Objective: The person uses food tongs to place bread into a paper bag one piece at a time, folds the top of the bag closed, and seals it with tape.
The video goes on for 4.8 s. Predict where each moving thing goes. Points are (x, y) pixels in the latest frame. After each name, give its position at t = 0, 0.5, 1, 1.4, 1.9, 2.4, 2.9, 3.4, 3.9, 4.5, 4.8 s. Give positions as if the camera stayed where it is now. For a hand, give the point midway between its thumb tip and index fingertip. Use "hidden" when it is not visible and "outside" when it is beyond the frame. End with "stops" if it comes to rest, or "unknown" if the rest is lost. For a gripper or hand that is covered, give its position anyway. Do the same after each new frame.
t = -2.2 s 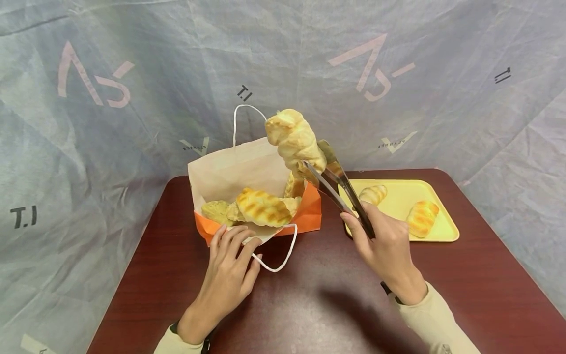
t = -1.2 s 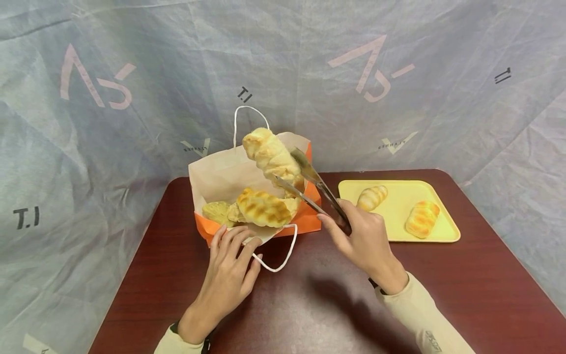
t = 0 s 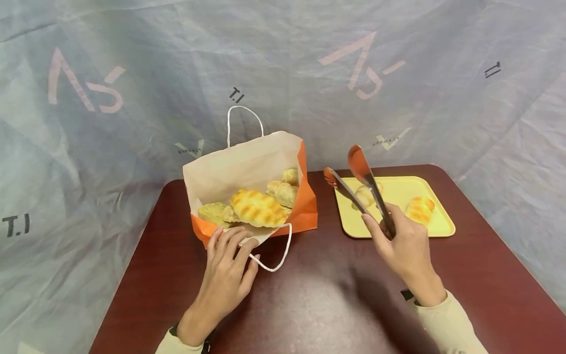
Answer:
metal food tongs: (363, 195) (405, 202) (434, 216) (441, 222) (435, 226) (422, 223) (412, 227) (413, 223) (410, 217) (404, 213) (400, 211)
orange-topped ridged bread: (419, 211) (419, 211) (419, 211) (419, 211) (419, 211) (417, 212) (411, 213) (409, 207) (401, 190) (397, 183) (391, 179)
right hand: (373, 216) (414, 224) (442, 242) (447, 245) (441, 249) (424, 245) (417, 251) (419, 247) (416, 241) (413, 238) (409, 236)

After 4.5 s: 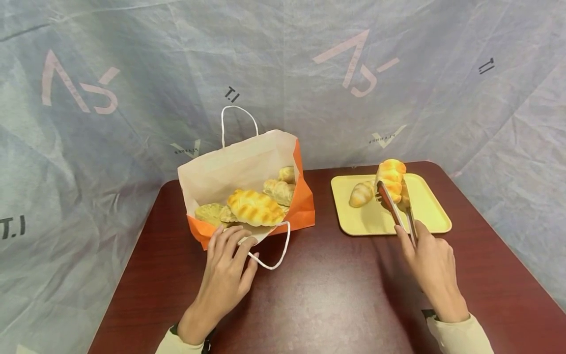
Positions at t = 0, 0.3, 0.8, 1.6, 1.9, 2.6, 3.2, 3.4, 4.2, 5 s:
metal food tongs: (399, 210) (395, 209) (392, 207) (386, 205) (384, 205) (376, 199) (365, 195) (360, 194) (342, 197) (317, 198)
orange-topped ridged bread: (391, 181) (385, 176) (381, 169) (371, 160) (369, 157) (357, 145) (343, 138) (338, 137) (311, 141) (276, 149)
right hand: (408, 235) (404, 233) (400, 228) (395, 224) (394, 225) (387, 218) (377, 212) (374, 211) (354, 214) (326, 216)

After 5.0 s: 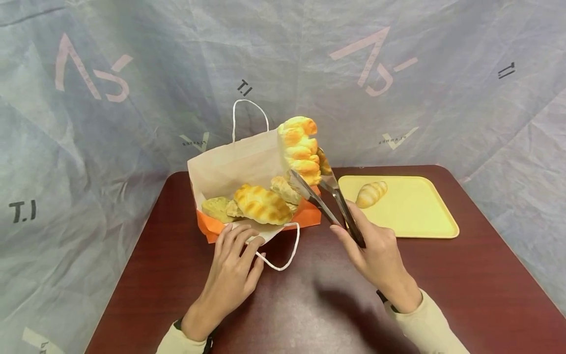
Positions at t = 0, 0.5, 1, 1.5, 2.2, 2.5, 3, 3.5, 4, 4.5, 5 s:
metal food tongs: (330, 200) (303, 202) (288, 205) (293, 199) (378, 185) (405, 186) (393, 198) (383, 201) (380, 201) (376, 201) (375, 202)
orange-topped ridged bread: (300, 151) (266, 155) (250, 164) (246, 219) stops
right hand: (338, 218) (314, 214) (302, 214) (306, 217) (384, 201) (409, 202) (401, 209) (390, 215) (386, 218) (380, 219) (379, 222)

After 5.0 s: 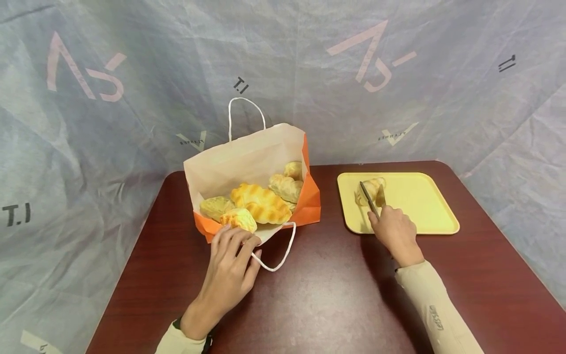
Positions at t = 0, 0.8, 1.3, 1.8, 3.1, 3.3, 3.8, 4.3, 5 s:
metal food tongs: (374, 200) (374, 199) (380, 193) (385, 189) (381, 187) (379, 185) (369, 177) (349, 174) (315, 178)
striped croissant roll: (370, 191) (364, 185) (367, 165) (373, 152) (363, 139) (361, 136) (346, 125) (321, 124) (285, 129)
right hand: (378, 219) (379, 216) (386, 210) (390, 205) (384, 204) (383, 202) (374, 194) (355, 192) (325, 194)

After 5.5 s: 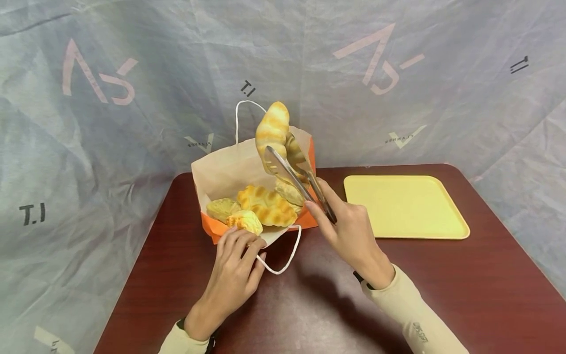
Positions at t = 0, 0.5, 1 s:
metal food tongs: (302, 178) (298, 176) (315, 181)
striped croissant roll: (272, 136) (277, 179) (277, 179)
right hand: (311, 195) (309, 193) (323, 197)

